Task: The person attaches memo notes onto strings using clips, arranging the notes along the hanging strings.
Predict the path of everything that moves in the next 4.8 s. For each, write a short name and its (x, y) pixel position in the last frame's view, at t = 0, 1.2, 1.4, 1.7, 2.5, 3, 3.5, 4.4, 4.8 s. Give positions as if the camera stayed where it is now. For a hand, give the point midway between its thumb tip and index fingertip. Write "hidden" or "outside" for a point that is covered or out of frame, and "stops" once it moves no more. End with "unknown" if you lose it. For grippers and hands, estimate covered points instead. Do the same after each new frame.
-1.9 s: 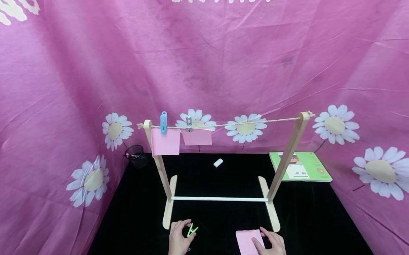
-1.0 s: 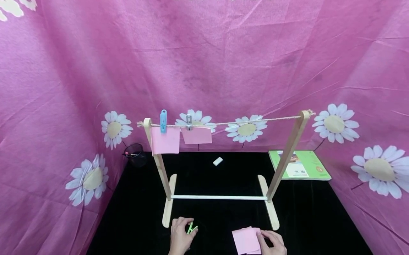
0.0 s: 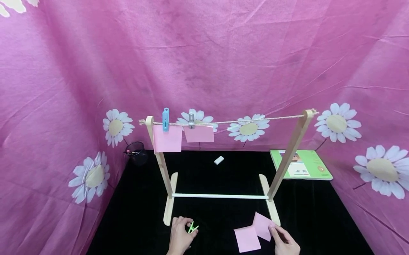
green clothespin: (192, 227) (206, 211) (210, 208) (218, 192) (229, 132) (230, 118) stops
pink memo note: (263, 226) (259, 226) (258, 224) (253, 215) (242, 176) (234, 152) (232, 149) (233, 139) (233, 136)
left hand: (198, 230) (210, 216) (214, 210) (223, 194) (233, 130) (236, 114) (236, 112) (236, 117) (236, 119)
right hand: (278, 229) (273, 225) (271, 223) (266, 214) (256, 172) (249, 146) (246, 141) (246, 131) (245, 129)

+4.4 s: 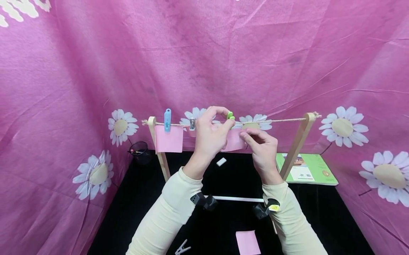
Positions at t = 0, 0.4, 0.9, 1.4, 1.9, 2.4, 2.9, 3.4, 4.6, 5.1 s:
pink memo note: (235, 140) (235, 137) (236, 134) (236, 133) (238, 130) (232, 130) stops
left hand: (237, 119) (237, 120) (237, 122) (237, 120) (235, 118) (214, 147) (196, 208) (189, 245) (189, 249) (191, 248)
right hand: (247, 132) (246, 130) (247, 128) (246, 128) (250, 128) (266, 147) (262, 211) (263, 239) (261, 242) (259, 242)

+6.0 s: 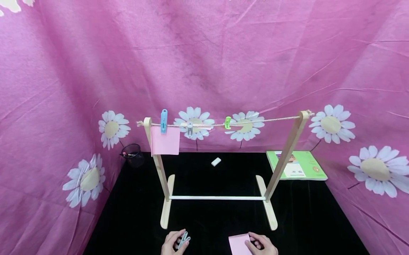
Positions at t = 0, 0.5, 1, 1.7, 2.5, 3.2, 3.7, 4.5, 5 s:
pink memo note: (240, 244) (240, 246) (244, 233) (249, 192) (260, 155) (261, 147) (261, 144) stops
gray clothespin: (183, 240) (206, 229) (240, 204) (268, 146) (264, 121) (261, 115) stops
left hand: (189, 240) (209, 229) (242, 204) (271, 147) (270, 116) (264, 111) stops
right hand: (253, 241) (254, 242) (257, 231) (265, 190) (274, 152) (274, 140) (274, 134) stops

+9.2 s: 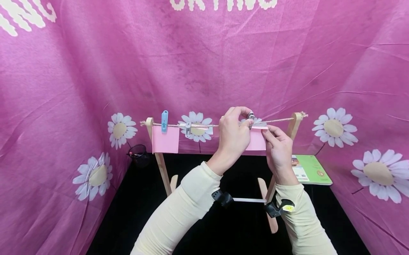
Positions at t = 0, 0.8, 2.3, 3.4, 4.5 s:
left hand: (258, 117) (258, 115) (232, 117) (195, 153) unknown
right hand: (269, 128) (270, 127) (272, 136) (283, 189) unknown

